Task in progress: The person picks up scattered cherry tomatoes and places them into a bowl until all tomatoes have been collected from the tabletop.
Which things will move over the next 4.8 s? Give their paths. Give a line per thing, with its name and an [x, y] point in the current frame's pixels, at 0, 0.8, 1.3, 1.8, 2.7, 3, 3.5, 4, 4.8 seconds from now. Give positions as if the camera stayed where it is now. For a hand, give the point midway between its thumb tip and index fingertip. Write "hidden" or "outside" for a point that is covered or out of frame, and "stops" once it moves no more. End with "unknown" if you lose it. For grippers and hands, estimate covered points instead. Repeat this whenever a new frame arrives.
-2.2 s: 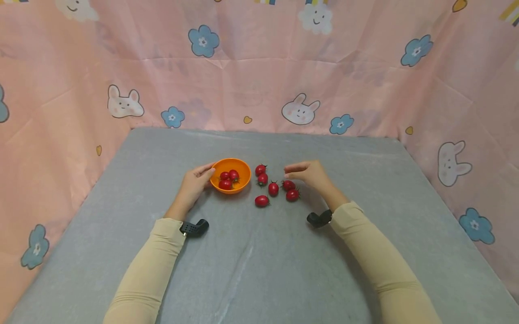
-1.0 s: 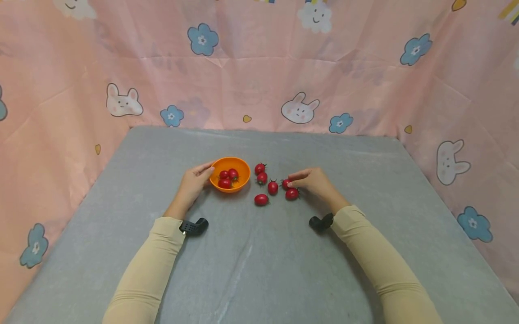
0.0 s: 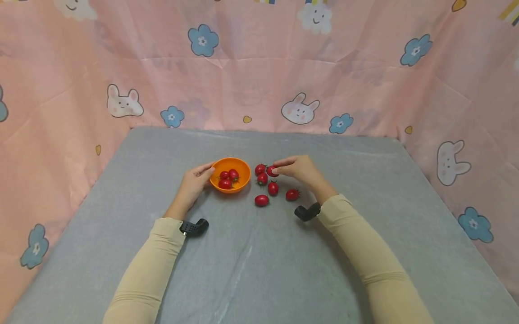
red cherry tomato: [272, 171] [255, 164] [247, 166] [241, 169] [237, 177] [238, 178] [240, 181] stops
right hand: [280, 167] [262, 161] [254, 163] [248, 167] [242, 177] [242, 177] [242, 176] [256, 170] [291, 178]

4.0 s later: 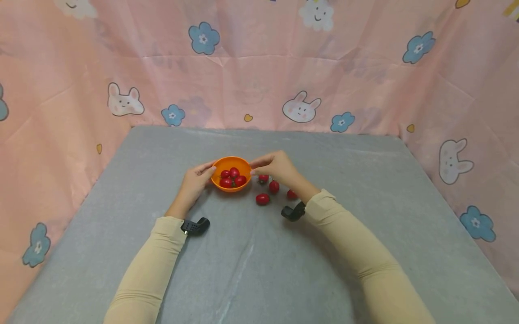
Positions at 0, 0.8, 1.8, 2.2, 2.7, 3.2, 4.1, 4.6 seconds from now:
red cherry tomato: [292, 194] [292, 194] [292, 194] [293, 194] [292, 192] [284, 181] [259, 168] [245, 167]
right hand: [257, 169] [293, 177] [301, 186] [300, 190] [299, 189] [291, 179] [266, 165] [252, 164]

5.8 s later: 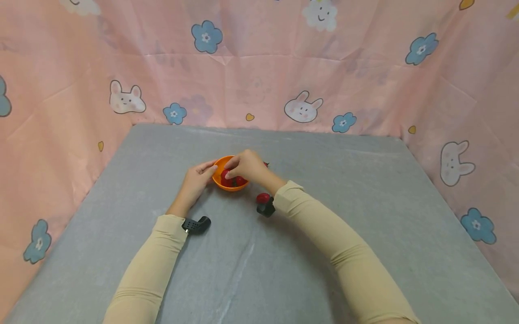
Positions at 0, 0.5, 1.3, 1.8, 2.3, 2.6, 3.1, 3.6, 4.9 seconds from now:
right hand: [232, 172] [230, 173] [239, 166] [258, 156] [266, 155] [270, 155] [270, 158] [268, 162] [271, 158]

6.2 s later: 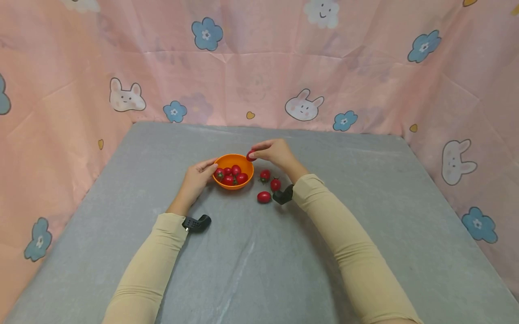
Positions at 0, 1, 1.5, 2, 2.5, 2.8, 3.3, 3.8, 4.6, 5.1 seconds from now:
red cherry tomato: [251, 156] [240, 157] [234, 160] [231, 162] stops
right hand: [258, 152] [245, 153] [240, 155] [236, 158] [234, 158] [233, 159] [234, 160] [238, 159] [266, 160] [277, 166]

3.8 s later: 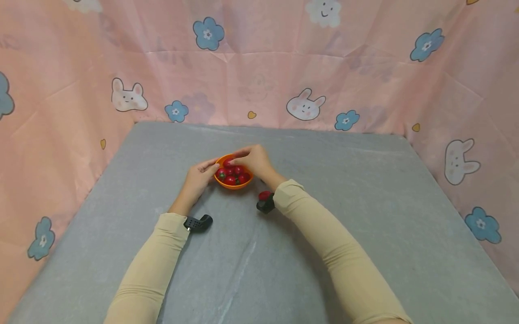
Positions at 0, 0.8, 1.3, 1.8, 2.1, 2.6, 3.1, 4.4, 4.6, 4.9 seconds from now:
red cherry tomato: [277, 185] [277, 185] [277, 185] [277, 185] [278, 185] [279, 185] [276, 181] [244, 168] [239, 172] [234, 175]
right hand: [239, 159] [267, 160] [278, 166] [282, 173] [283, 177] [283, 181] [281, 176] [248, 165] [243, 169] [238, 173]

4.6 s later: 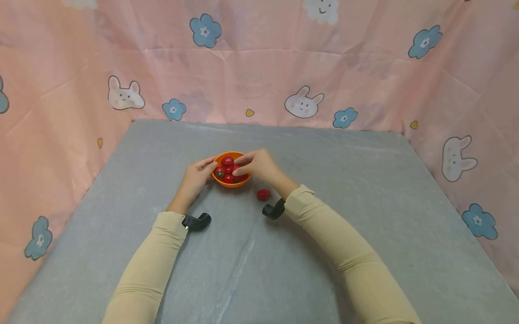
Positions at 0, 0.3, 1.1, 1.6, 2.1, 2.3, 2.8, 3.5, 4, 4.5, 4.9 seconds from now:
red cherry tomato: [264, 194] [264, 194] [264, 194] [264, 194] [264, 194] [264, 194] [263, 194] [261, 194] [260, 194] [257, 193] [257, 180]
right hand: [241, 167] [236, 171] [242, 168] [263, 180] [271, 189] [272, 190] [272, 192] [270, 192] [270, 192] [264, 190] [264, 178]

